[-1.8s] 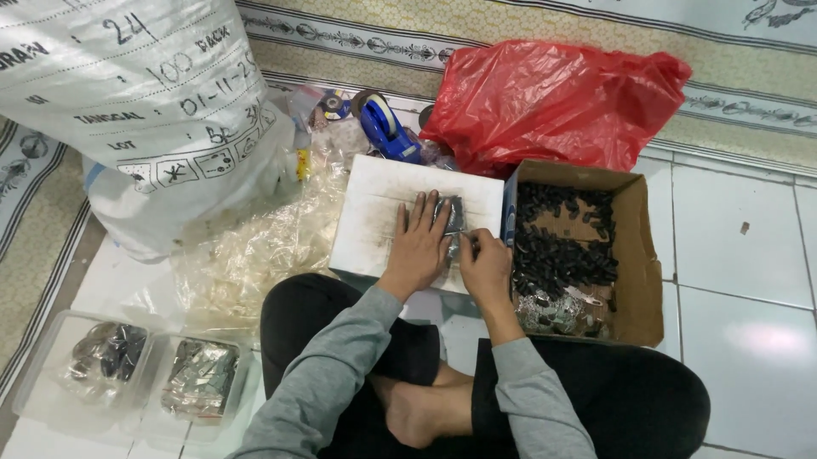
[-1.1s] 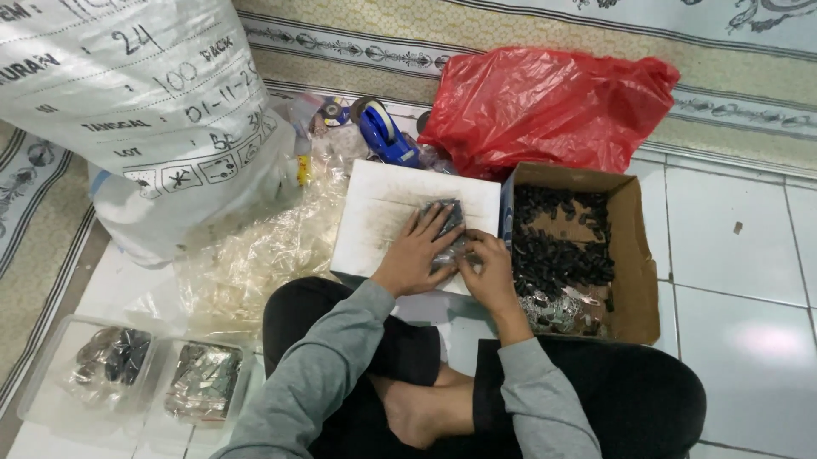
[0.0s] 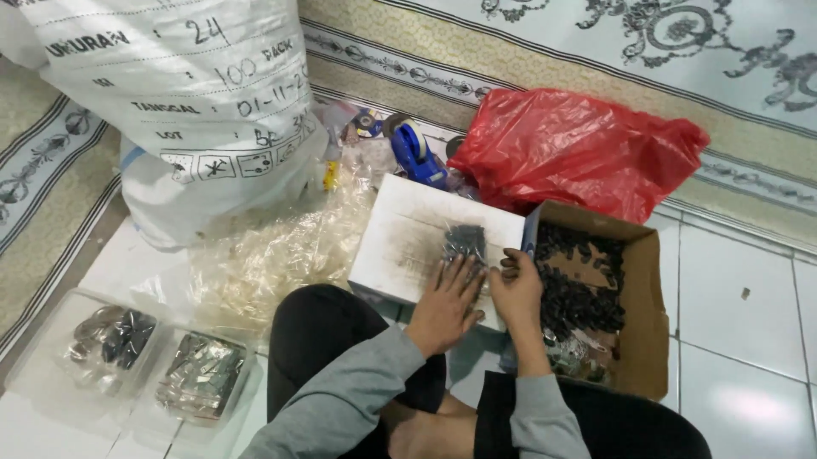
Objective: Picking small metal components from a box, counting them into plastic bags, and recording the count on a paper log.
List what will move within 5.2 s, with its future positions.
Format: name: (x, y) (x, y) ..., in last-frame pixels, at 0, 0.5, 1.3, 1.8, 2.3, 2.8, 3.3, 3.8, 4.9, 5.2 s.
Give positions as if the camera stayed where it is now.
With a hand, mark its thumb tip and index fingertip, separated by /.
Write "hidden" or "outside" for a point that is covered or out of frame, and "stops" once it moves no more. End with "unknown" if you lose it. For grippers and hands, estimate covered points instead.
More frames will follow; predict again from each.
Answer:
clear plastic bag of black components: (465, 245) (467, 237) (468, 240) (469, 240) (468, 238) (467, 241) (468, 242) (468, 243) (486, 259) (470, 274)
left hand: (487, 313)/(484, 272) (493, 311)/(488, 264) (491, 313)/(488, 263) (492, 312)/(487, 262) (492, 311)/(488, 260) (496, 320)/(488, 264) (497, 318)/(486, 267) (496, 320)/(483, 275) (466, 239)/(470, 232) (455, 268)/(435, 256)
right hand: (494, 270)/(506, 253) (441, 161)/(444, 161) (440, 165)/(444, 170) (441, 177)/(444, 175) (457, 176)/(460, 171) (489, 254)/(491, 248) (476, 258)/(483, 250) (477, 261)/(502, 243) (516, 262)/(498, 255) (477, 267)/(483, 260)

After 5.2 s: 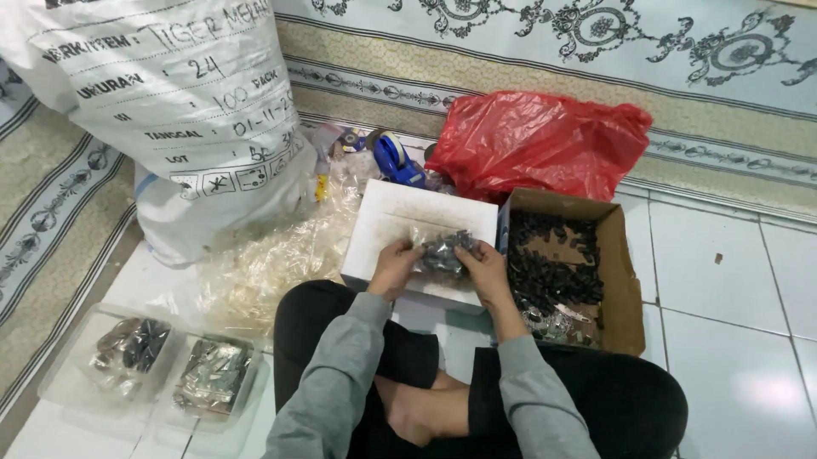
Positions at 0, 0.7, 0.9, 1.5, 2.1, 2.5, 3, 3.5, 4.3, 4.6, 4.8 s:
clear plastic bag of black components: (444, 252) (446, 246) (444, 249) (444, 254) (428, 262) (288, 298) (112, 350) (129, 343) (131, 356) stops
left hand: (428, 246)/(412, 241) (444, 267)/(439, 237) (430, 247)/(401, 224) (424, 255)/(414, 251) (422, 259)/(416, 256) (275, 298)/(272, 292) (91, 363)/(64, 377) (173, 344)/(141, 342) (479, 289)/(470, 265) (512, 285)/(511, 266) (531, 303)/(531, 291)
right hand: (449, 245)/(456, 240) (444, 280)/(448, 245) (467, 252)/(483, 234) (462, 251)/(474, 242) (446, 252)/(447, 244) (285, 289)/(290, 270) (142, 323)/(145, 297) (337, 280)/(336, 264) (576, 304)/(579, 297) (561, 287)/(564, 277) (551, 287)/(552, 277)

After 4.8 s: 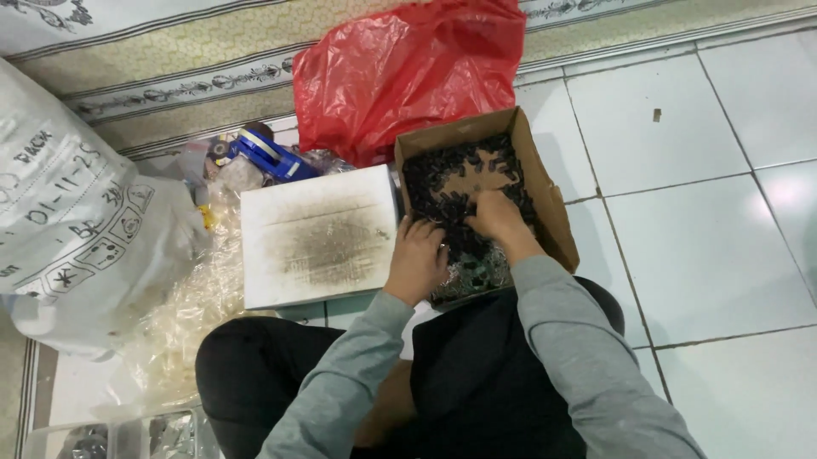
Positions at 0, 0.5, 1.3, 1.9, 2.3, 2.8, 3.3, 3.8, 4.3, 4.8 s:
small black component: hidden hidden hidden hidden (365, 222) (339, 250) (336, 253) (336, 253) (344, 240) (370, 193)
left hand: (447, 249)/(444, 236) (452, 253)/(446, 252) (458, 213)/(459, 206) (454, 211)/(455, 207) (363, 226)/(359, 209) (332, 256)/(334, 244) (329, 256)/(330, 246) (334, 256)/(335, 247) (337, 246)/(341, 235) (324, 250)/(329, 238)
right hand: (470, 219)/(472, 206) (469, 214)/(469, 220) (457, 213)/(467, 215) (471, 199)/(478, 199) (433, 192)/(435, 189) (347, 245)/(349, 243) (343, 248)/(344, 247) (341, 257)/(340, 258) (353, 241)/(353, 235) (373, 196)/(371, 190)

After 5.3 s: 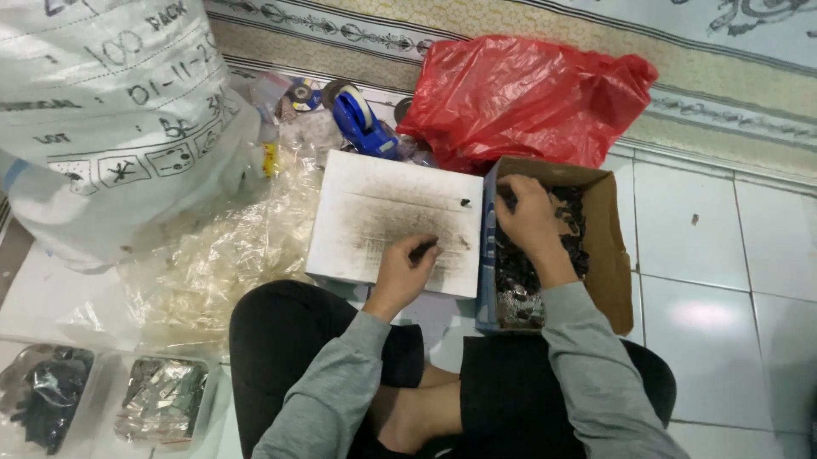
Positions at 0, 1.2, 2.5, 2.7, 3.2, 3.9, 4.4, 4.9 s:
small black component: hidden hidden hidden hidden (533, 253) (483, 312) (479, 314) (473, 286)
left hand: (437, 246)/(436, 236) (552, 254)/(550, 251) (546, 245)/(537, 232) (552, 245)/(548, 236) (534, 254)/(534, 243) (477, 314)/(477, 302) (475, 318)/(476, 306) (470, 291)/(475, 280)
right hand: (494, 197)/(495, 183) (553, 253)/(547, 255) (554, 247)/(552, 254) (560, 239)/(558, 249) (556, 225)/(554, 227) (492, 315)/(490, 315) (485, 317)/(482, 314) (479, 291)/(478, 287)

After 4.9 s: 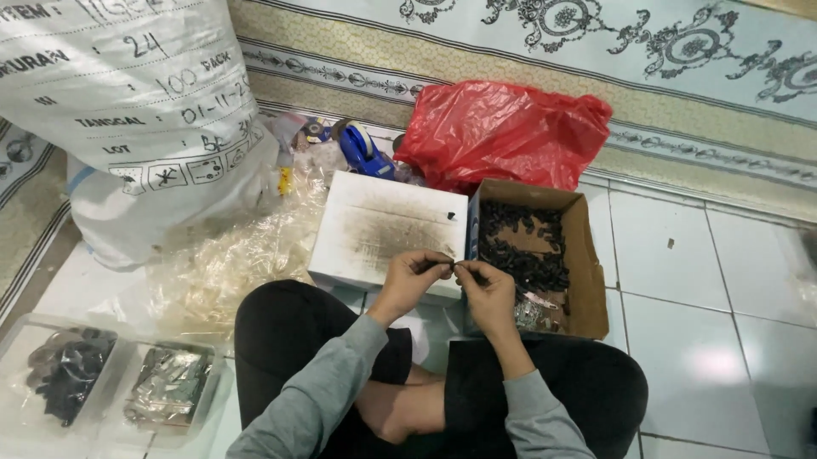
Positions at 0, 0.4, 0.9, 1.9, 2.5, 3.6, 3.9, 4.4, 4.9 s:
small black component: (452, 264) (444, 224) (444, 216) stops
left hand: (449, 266)/(454, 258) (425, 248)/(425, 225) (422, 247)/(426, 236) (451, 248)/(457, 238) (549, 228)/(551, 229) (553, 238)/(545, 236) (559, 249)/(556, 245) (453, 305)/(456, 294) (456, 313)/(460, 300)
right hand: (458, 267)/(457, 265) (450, 225)/(449, 218) (446, 218)/(446, 214) (555, 239)/(560, 233) (558, 256)/(554, 260) (547, 244)/(545, 249) (578, 248)/(572, 253) (477, 311)/(478, 304) (468, 309)/(468, 305)

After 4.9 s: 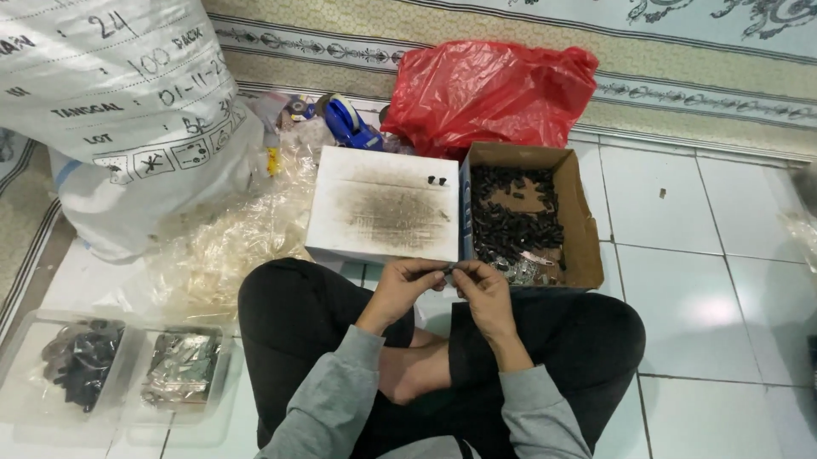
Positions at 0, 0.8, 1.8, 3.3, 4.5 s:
small black component: (447, 270) (451, 258) (418, 176) (424, 181) (424, 181)
left hand: (443, 275)/(446, 262) (448, 262)/(450, 252) (403, 238)/(403, 228) (423, 234)/(427, 226) (534, 199)/(531, 198)
right hand: (455, 271)/(455, 266) (450, 265)/(451, 254) (421, 175)/(420, 172) (519, 181)/(522, 175) (539, 205)/(534, 208)

